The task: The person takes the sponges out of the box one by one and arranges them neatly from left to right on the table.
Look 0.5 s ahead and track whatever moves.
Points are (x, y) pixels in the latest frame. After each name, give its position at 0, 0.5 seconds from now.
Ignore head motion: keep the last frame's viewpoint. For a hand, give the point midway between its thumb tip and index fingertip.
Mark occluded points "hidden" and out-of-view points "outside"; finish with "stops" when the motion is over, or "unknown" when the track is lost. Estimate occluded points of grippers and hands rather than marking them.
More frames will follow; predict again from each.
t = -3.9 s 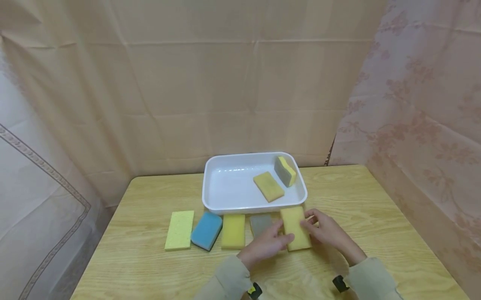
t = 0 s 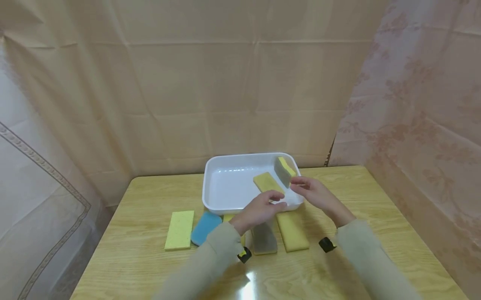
left hand: (287, 199) (280, 191)

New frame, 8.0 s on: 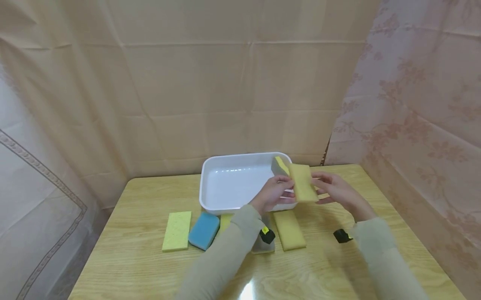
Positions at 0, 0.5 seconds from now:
yellow sponge: (303, 182) (316, 194)
left hand: (294, 182) (305, 191)
right hand: (310, 177) (326, 187)

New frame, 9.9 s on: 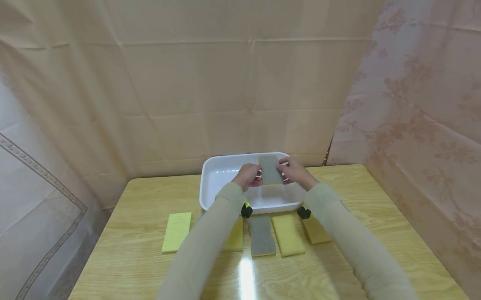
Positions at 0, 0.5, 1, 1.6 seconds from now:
gray and yellow scouring sponge: (271, 170) (276, 170) (283, 174) (300, 176)
left hand: (263, 168) (267, 169) (276, 172) (292, 173)
right hand: (279, 165) (284, 165) (292, 168) (308, 169)

